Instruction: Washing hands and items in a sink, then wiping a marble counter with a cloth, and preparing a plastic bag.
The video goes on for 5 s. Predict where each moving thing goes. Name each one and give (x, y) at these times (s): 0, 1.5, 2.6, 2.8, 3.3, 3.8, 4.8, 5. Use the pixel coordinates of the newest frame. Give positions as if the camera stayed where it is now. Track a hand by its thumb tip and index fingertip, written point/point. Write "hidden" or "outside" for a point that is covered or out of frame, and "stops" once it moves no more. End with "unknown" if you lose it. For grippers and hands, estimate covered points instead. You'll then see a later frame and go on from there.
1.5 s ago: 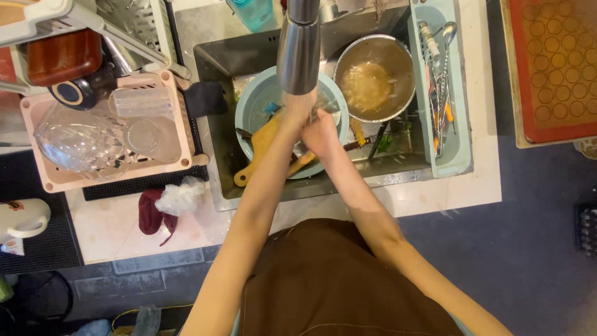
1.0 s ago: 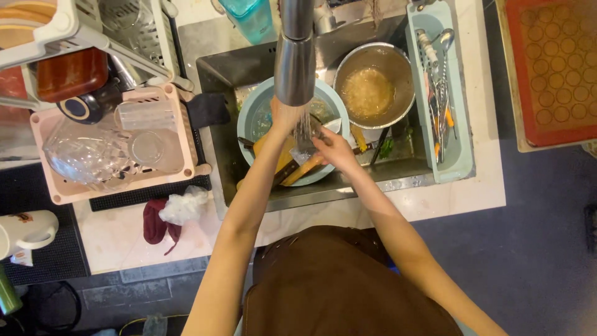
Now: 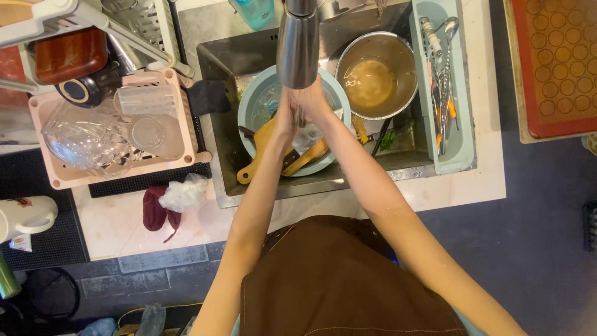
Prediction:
small brown cloth: (298, 114) (297, 123) (82, 309) outside outside outside outside outside
left hand: (285, 86)/(304, 97) (289, 107)/(293, 119) outside (106, 318)/(97, 308) outside outside outside outside
right hand: (284, 74)/(290, 67) (336, 6)/outside outside outside outside outside outside outside

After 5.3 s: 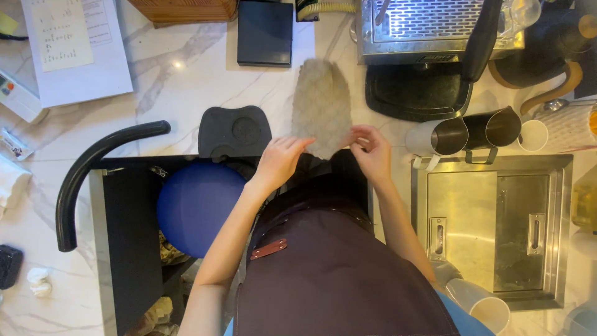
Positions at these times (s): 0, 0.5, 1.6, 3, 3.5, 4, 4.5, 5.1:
small brown cloth: (321, 107) (322, 101) (403, 83) (403, 83) hidden hidden hidden hidden
crumpled white tissue: (39, 281) (39, 281) (39, 281) (39, 281) (39, 281) (39, 281) outside outside
left hand: (301, 152)/(311, 139) (300, 101)/(302, 87) (355, 106)/(365, 102) (289, 183)/(286, 181) outside outside outside outside
right hand: (352, 143)/(354, 127) (350, 113)/(350, 100) (500, 67)/(487, 59) (364, 123)/(372, 108) outside (59, 270)/(16, 273) outside outside

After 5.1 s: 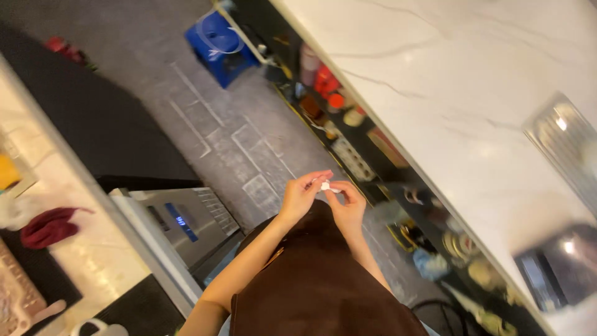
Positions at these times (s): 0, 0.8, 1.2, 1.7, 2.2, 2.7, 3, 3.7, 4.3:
crumpled white tissue: (326, 186) (175, 44) (55, 40) hidden hidden hidden hidden hidden hidden
black cabinet door: (121, 145) (162, 169) (190, 150) (203, 160) (200, 132) hidden hidden hidden hidden
left hand: (323, 179)/(328, 172) (89, 99)/(51, 107) (134, 88)/(102, 75) (140, 103)/(128, 88) (103, 98)/(93, 83) outside outside outside outside
right hand: (327, 193)/(330, 186) (161, 32)/(159, 27) (63, 37)/(60, 31) (94, 148)/(94, 145) (122, 140)/(107, 143) outside outside outside outside

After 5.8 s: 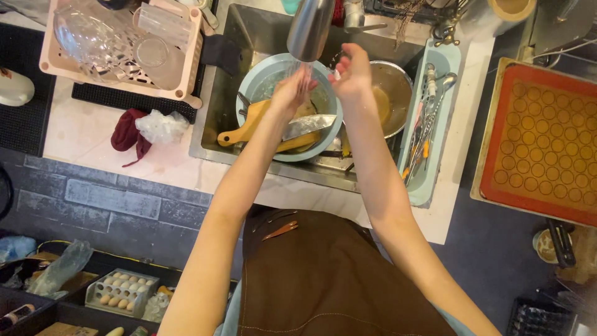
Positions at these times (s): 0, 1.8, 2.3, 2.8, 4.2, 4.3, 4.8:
left hand: (304, 68)/(307, 74) (319, 148)/(340, 137) unknown
right hand: (345, 48)/(344, 51) (350, 207)/(357, 191) unknown

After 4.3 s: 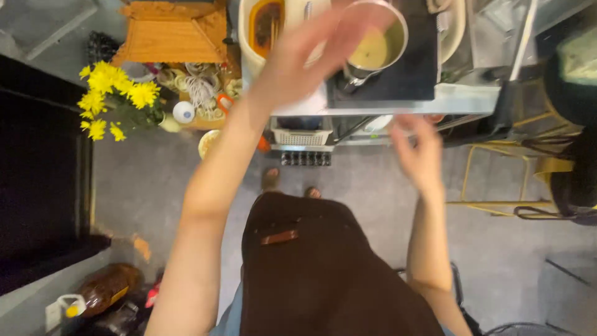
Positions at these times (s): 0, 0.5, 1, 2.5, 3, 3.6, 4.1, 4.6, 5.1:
left hand: (349, 48)/(361, 33) (365, 73)/(368, 63) outside outside outside outside outside outside outside
right hand: (396, 129)/(400, 117) (471, 96)/(504, 62) outside outside outside outside outside outside outside

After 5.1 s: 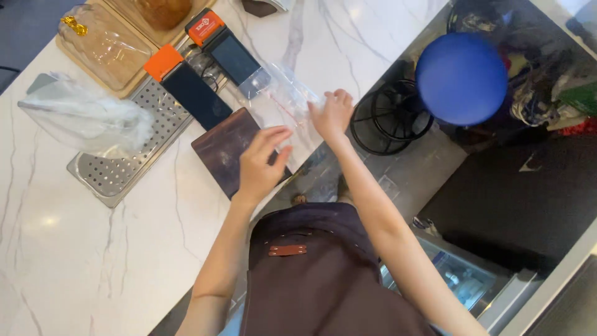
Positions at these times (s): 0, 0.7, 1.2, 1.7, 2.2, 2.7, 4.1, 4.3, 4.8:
clear zip plastic bag: (285, 98) (381, 58) (391, 46) (396, 31) (398, 46) (380, 41) (346, 52) (347, 51) (355, 51)
left hand: (292, 148)/(291, 135) (368, 52)/(336, 46) outside outside outside (382, 36)/(371, 21) (331, 39)/(321, 28) (329, 38)/(320, 23) (346, 33)/(340, 14)
right hand: (312, 107)/(326, 96) (429, 47)/(418, 28) (435, 39)/(400, 36) (444, 8)/(394, 2) (419, 13)/(399, 20) (393, 29)/(386, 24) (393, 38)/(371, 43) (379, 56)/(376, 31) (391, 37)/(382, 26)

